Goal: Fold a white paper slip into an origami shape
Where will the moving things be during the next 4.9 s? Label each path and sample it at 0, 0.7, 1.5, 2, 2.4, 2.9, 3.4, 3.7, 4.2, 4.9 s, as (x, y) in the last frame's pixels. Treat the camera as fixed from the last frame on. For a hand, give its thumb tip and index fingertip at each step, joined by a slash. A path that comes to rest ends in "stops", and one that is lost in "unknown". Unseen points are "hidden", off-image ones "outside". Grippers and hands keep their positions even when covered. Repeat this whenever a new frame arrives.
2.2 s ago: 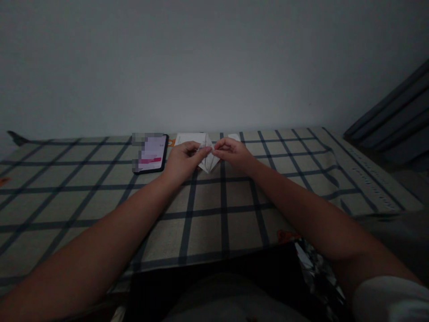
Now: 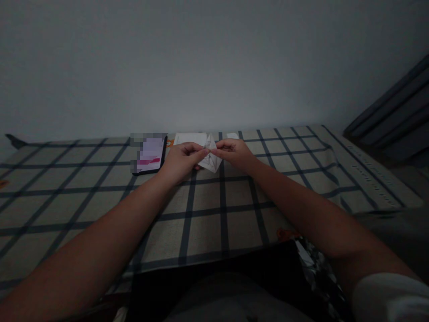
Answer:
folded white paper slip: (211, 157) (212, 157) (214, 162) (214, 163) (211, 165) (210, 170) (210, 172) (211, 174) (210, 164) (210, 153)
left hand: (212, 152)/(205, 155) (212, 153)/(208, 157) (214, 155)/(210, 160) (213, 157)/(209, 158) (209, 154)/(207, 158) (210, 156)/(208, 161) (211, 156)/(210, 162) (212, 158)/(211, 163) (209, 152)/(207, 156) (210, 149)/(204, 145)
right hand: (210, 151)/(214, 153) (211, 151)/(216, 152) (211, 150)/(216, 153) (211, 150)/(218, 155) (211, 149)/(216, 154) (211, 150)/(214, 155) (211, 150)/(214, 153) (213, 146)/(219, 156) (211, 148)/(216, 151) (212, 148)/(209, 142)

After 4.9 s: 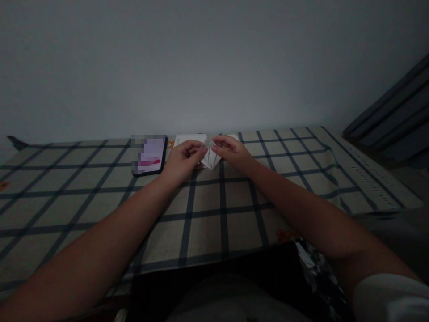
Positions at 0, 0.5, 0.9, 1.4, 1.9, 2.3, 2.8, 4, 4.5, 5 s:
left hand: (211, 151)/(204, 147) (212, 152)/(205, 155) (210, 151)/(208, 154) (211, 154)/(209, 152) (210, 150)/(210, 140) (212, 152)/(212, 160) (212, 152)/(210, 161) (217, 156)/(214, 167) (218, 158)/(214, 170) (218, 159)/(218, 169)
right hand: (212, 149)/(210, 143) (209, 154)/(213, 154) (210, 154)/(214, 153) (211, 153)/(214, 154) (214, 146)/(221, 150) (213, 147)/(221, 152) (212, 147)/(220, 152) (215, 146)/(220, 149) stops

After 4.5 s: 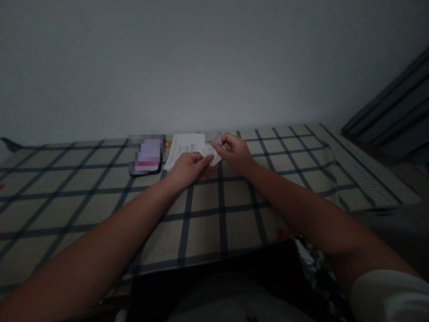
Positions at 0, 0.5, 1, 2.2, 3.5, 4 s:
folded white paper slip: (212, 151) (212, 149) (212, 149) (211, 151) (211, 161) (211, 161)
left hand: (216, 157)/(213, 169) (216, 158)/(216, 168) (215, 157)/(215, 167) (211, 159)/(210, 165) (205, 156)/(208, 162) (208, 156)/(208, 160)
right hand: (213, 146)/(220, 149) (214, 143)/(220, 146) (215, 142)/(219, 145) (213, 144)/(218, 147) (208, 155)/(210, 154) (209, 154)/(214, 155)

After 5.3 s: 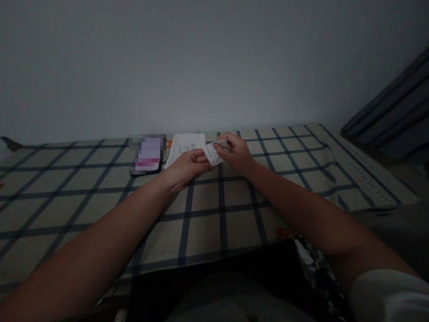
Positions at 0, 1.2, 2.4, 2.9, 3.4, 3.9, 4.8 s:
folded white paper slip: (214, 153) (207, 151) (207, 149) (207, 154) (205, 148) (206, 148) (199, 150)
left hand: (217, 168)/(221, 153) (216, 157)/(215, 155) (211, 153)/(207, 153) (207, 147)/(205, 151) (211, 153)/(206, 151) (208, 149)/(202, 156) (198, 143)/(196, 148)
right hand: (214, 146)/(218, 147) (208, 152)/(208, 144) (211, 147)/(212, 146) (211, 148)/(212, 153) (209, 149)/(211, 153) (208, 153)/(214, 160) (210, 148)/(212, 158)

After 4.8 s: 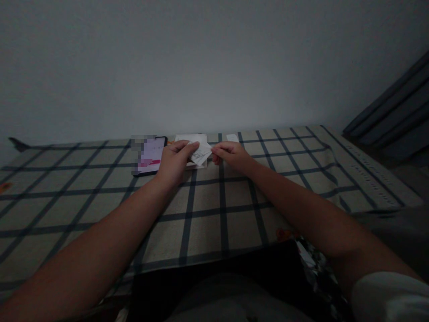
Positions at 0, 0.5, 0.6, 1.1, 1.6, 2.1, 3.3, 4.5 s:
folded white paper slip: (200, 151) (202, 148) (203, 146) (210, 145) (208, 151) (209, 155) (207, 153) (203, 150)
left hand: (200, 144)/(198, 149) (204, 143)/(202, 143) (204, 146)/(197, 135) (207, 150)/(204, 141) (206, 145)/(209, 150) (211, 154)/(211, 152) (206, 149)/(199, 149) (208, 148)/(206, 144)
right hand: (211, 149)/(213, 159) (211, 148)/(213, 152) (213, 144)/(216, 149) (214, 146)/(218, 149) (209, 156)/(214, 159) (211, 154)/(215, 156) (212, 154)/(211, 147) (214, 146)/(210, 146)

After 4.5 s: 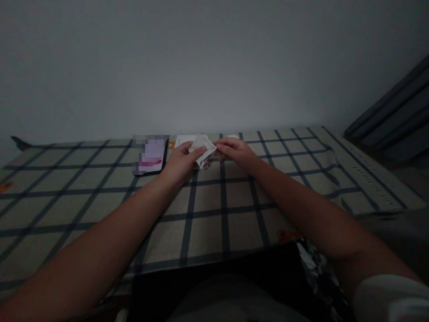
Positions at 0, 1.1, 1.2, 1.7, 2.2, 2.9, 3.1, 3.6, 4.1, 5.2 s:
folded white paper slip: (204, 150) (207, 158) (207, 158) (208, 160) (204, 156) (204, 159) (205, 156) (207, 156) stops
left hand: (210, 148)/(207, 145) (212, 160)/(208, 145) (213, 161)/(209, 147) (212, 155)/(211, 152) (210, 151)/(211, 149) (212, 153)/(212, 153) (211, 152)/(210, 153) (213, 158)/(213, 148) (213, 157)/(214, 152) (215, 160)/(215, 148)
right hand: (215, 146)/(212, 146) (216, 159)/(214, 159) (215, 160)/(214, 159) (211, 154)/(214, 152) (213, 152)/(208, 148) (212, 155)/(206, 150) (211, 156)/(207, 151) (211, 154)/(210, 149) (211, 155)/(212, 151) (210, 156)/(214, 153)

